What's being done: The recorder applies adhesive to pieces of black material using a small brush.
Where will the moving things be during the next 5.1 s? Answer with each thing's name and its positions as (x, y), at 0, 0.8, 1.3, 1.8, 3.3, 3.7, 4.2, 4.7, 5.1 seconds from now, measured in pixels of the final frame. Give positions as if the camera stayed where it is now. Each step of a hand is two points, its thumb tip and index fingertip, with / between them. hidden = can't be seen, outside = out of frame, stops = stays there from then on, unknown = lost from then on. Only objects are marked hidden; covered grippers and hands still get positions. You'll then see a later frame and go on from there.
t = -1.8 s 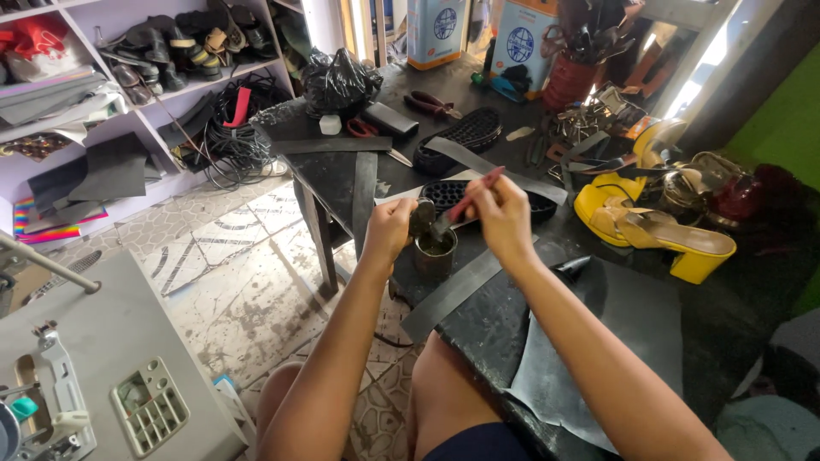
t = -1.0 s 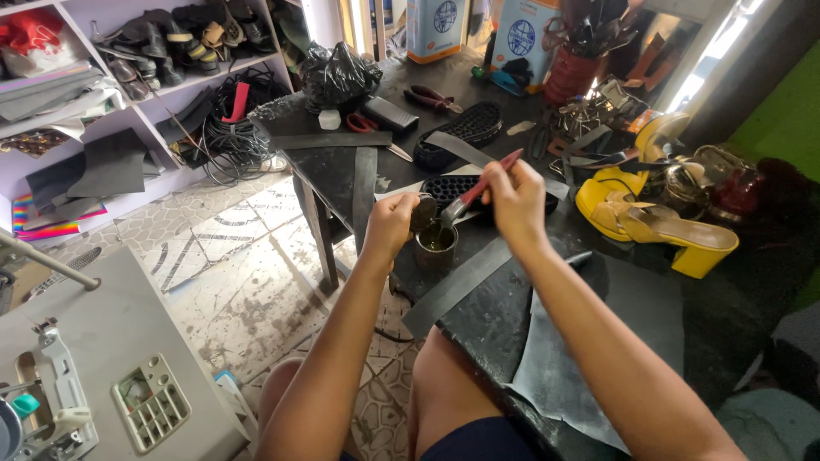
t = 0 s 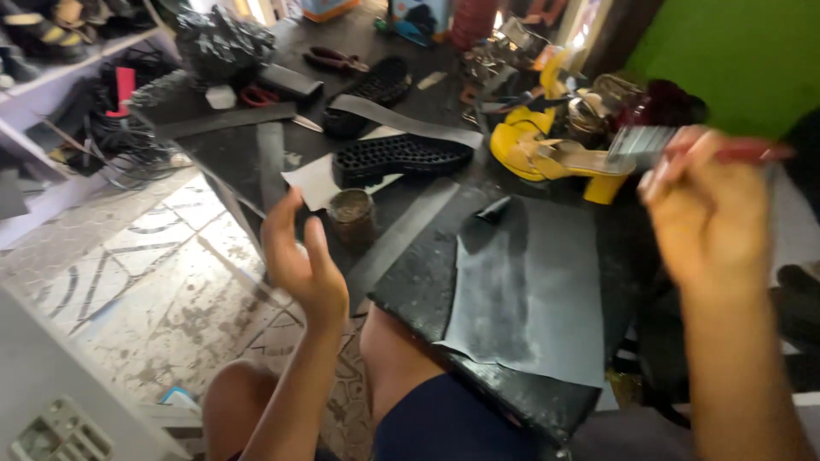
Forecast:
small red-handled brush: (702, 149) (546, 312) (545, 196) (605, 165) (550, 307) (544, 322) (538, 343) (519, 344) (518, 338)
wide black leather sheet: (525, 288) (522, 274) (520, 280) (524, 278) stops
left hand: (312, 222)/(296, 196) (523, 401)/(526, 374) (519, 401)/(520, 378) (514, 396)/(518, 381) (507, 399)/(506, 382) (499, 403)/(500, 390) (483, 392)/(482, 374) (483, 384)/(484, 368) (488, 386)/(492, 371)
right hand: (710, 160)/(694, 186) (537, 318)/(535, 307) (532, 204)/(536, 202) (581, 169)/(586, 164) (540, 320)/(542, 318) (537, 332)/(540, 328) (520, 349)/(524, 347) (511, 347)/(514, 343) (515, 341)/(518, 339)

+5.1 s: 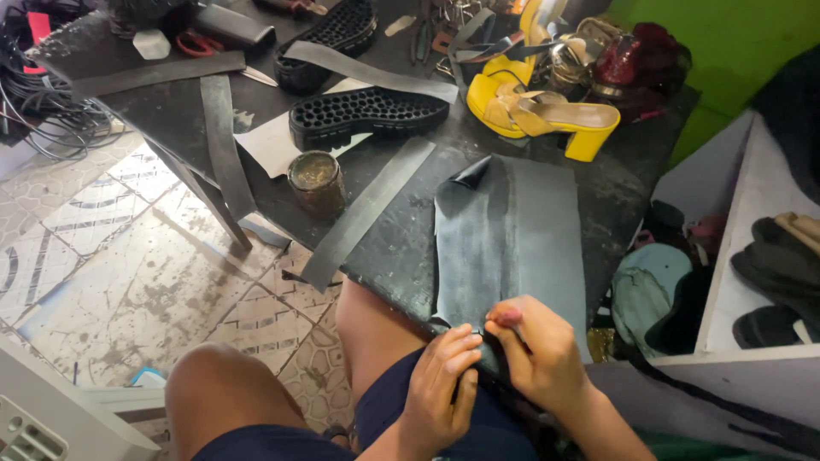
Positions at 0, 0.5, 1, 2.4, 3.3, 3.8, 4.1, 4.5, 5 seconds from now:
small red-handled brush: (502, 318) (592, 308) (533, 223) (521, 132) (529, 128) (538, 260) (531, 166) (598, 232) (597, 257)
left hand: (472, 369)/(475, 353) (478, 369)/(480, 350) (477, 368)/(480, 348) (466, 366)/(471, 354) (458, 359)/(448, 337) (409, 343)/(390, 320) (425, 232)/(427, 213) (426, 231)/(427, 214) (452, 181)/(462, 155)
right hand: (499, 321)/(503, 318) (570, 315)/(567, 306) (519, 234)/(523, 229) (508, 142)/(513, 139) (518, 135)/(527, 132) (523, 273)/(524, 263) (514, 177)/(520, 174) (575, 230)/(589, 223) (578, 251)/(591, 248)

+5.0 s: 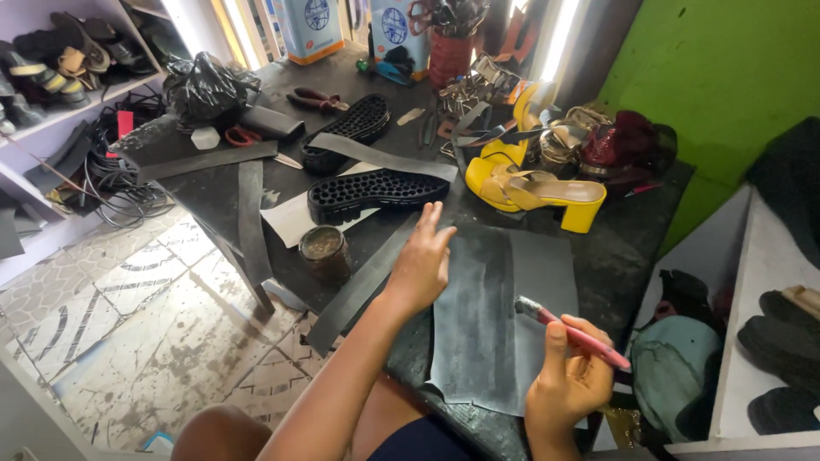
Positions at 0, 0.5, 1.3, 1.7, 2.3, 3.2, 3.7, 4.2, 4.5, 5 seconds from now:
small red-handled brush: (571, 332) (590, 317) (522, 193) (516, 191) (522, 196) (559, 229) (511, 220) (461, 246) (464, 245) (448, 242)
wide black leather sheet: (502, 316) (503, 311) (503, 319) (502, 318) (502, 317) (487, 331) stops
left hand: (444, 254)/(452, 230) (438, 250)/(442, 226) (433, 253)/(439, 231) (430, 255)/(438, 233) (428, 252)/(435, 230) (410, 243)/(408, 217) (309, 243)/(265, 222) (331, 242)/(304, 213) (329, 242)/(295, 213) (336, 255)/(300, 217)
right hand: (553, 325)/(566, 322) (589, 315)/(589, 307) (503, 203)/(521, 197) (501, 200)/(514, 194) (499, 208)/(509, 202) (552, 220)/(558, 226) (484, 220)/(496, 219) (436, 248)/(447, 238) (440, 244)/(450, 235) (428, 247)/(438, 241)

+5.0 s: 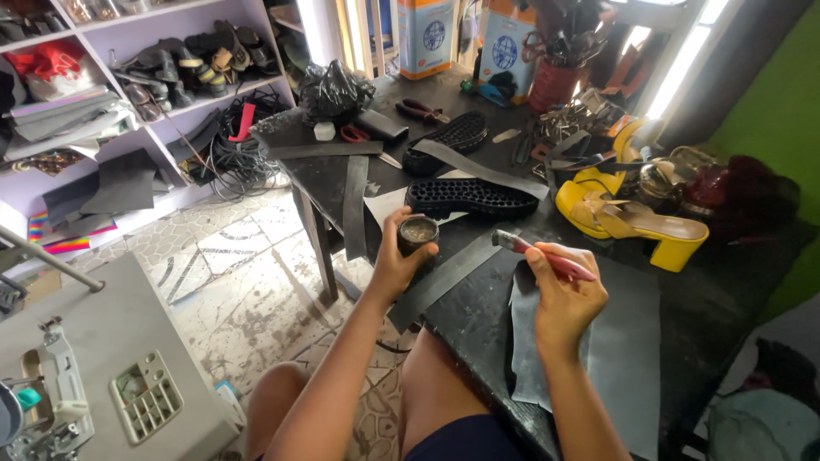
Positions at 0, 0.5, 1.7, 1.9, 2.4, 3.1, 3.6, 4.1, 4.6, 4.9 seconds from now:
small red-handled brush: (543, 255) (431, 205) (421, 217) stops
small glue tin with lid: (418, 239) (415, 214) (420, 226) stops
wide black leather sheet: (592, 346) (592, 346) (592, 346) (592, 346) (587, 325) (585, 317) (572, 303) (574, 297) stops
left hand: (437, 247)/(410, 209) (439, 233)/(419, 195) (397, 270)/(374, 241) (480, 316)/(477, 302) (503, 323)/(502, 304) (528, 246)/(534, 229) (536, 250)/(542, 232) (536, 260)/(550, 227) (542, 258)/(550, 231) (545, 257)/(549, 228)
right hand: (533, 251)/(543, 247) (444, 237)/(426, 191) (673, 370)/(679, 360) (623, 294)/(619, 287) (574, 226)/(574, 215) (563, 243)/(588, 229) (572, 267)/(591, 238) (567, 261)/(570, 249) (564, 256)/(562, 247) (559, 254)/(560, 247)

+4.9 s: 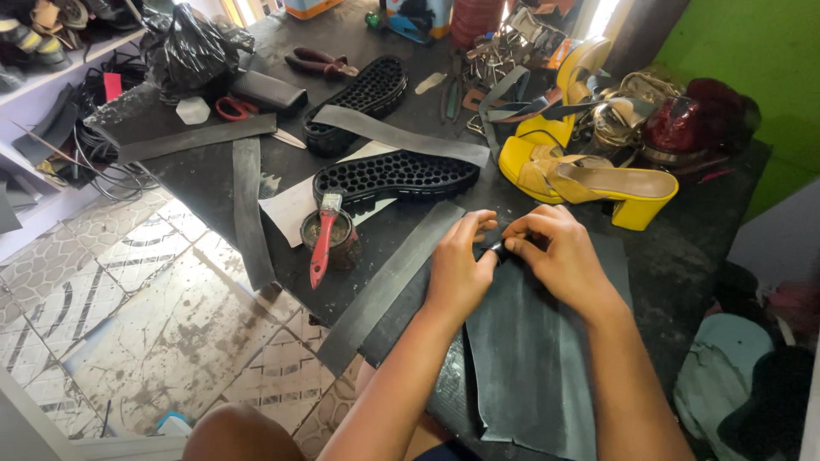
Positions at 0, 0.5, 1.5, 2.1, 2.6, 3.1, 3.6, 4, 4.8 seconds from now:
wide black leather sheet: (541, 346) (541, 346) (540, 345) (544, 345) (543, 342) (559, 329) (578, 329) (583, 333) (558, 327)
left hand: (492, 250)/(493, 214) (496, 249)/(490, 213) (490, 250)/(487, 215) (490, 244)/(484, 209) (488, 248)/(483, 202) (465, 225)/(461, 201) (460, 226)/(457, 204) (461, 231)/(457, 206) (397, 234)/(397, 209)
right hand: (508, 245)/(508, 235) (510, 233)/(515, 233) (532, 251)/(518, 205) (504, 243)/(498, 208) (524, 225)/(518, 208) (613, 210)/(620, 178) (665, 219)/(680, 195) (689, 233)/(710, 221) (610, 212)/(630, 188)

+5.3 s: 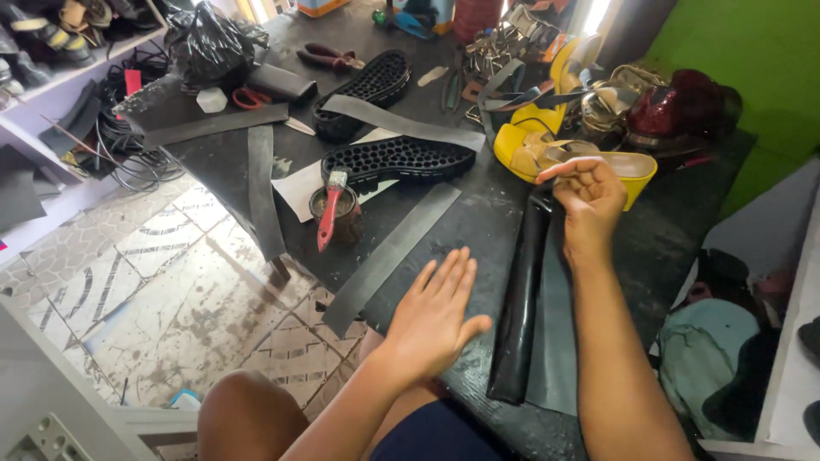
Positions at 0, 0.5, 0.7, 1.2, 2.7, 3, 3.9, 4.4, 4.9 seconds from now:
wide black leather sheet: (533, 301) (526, 310) (535, 303) (535, 303) (532, 311) (526, 314) (522, 309) (524, 308) (518, 318)
left hand: (487, 320)/(468, 261) (441, 405)/(423, 336) (473, 393)/(459, 333) (538, 357)/(530, 309) (489, 392)/(470, 367) (454, 377)/(446, 364) (434, 381)/(433, 368) (436, 386)/(434, 369) (436, 388)/(433, 371)
right hand: (554, 186)/(565, 167) (524, 182)/(529, 171) (488, 196)/(497, 176) (584, 169)/(577, 172) (498, 208)/(493, 198) (487, 213)/(483, 202) (490, 214)/(485, 198) (471, 219)/(474, 203) (531, 189)/(533, 181)

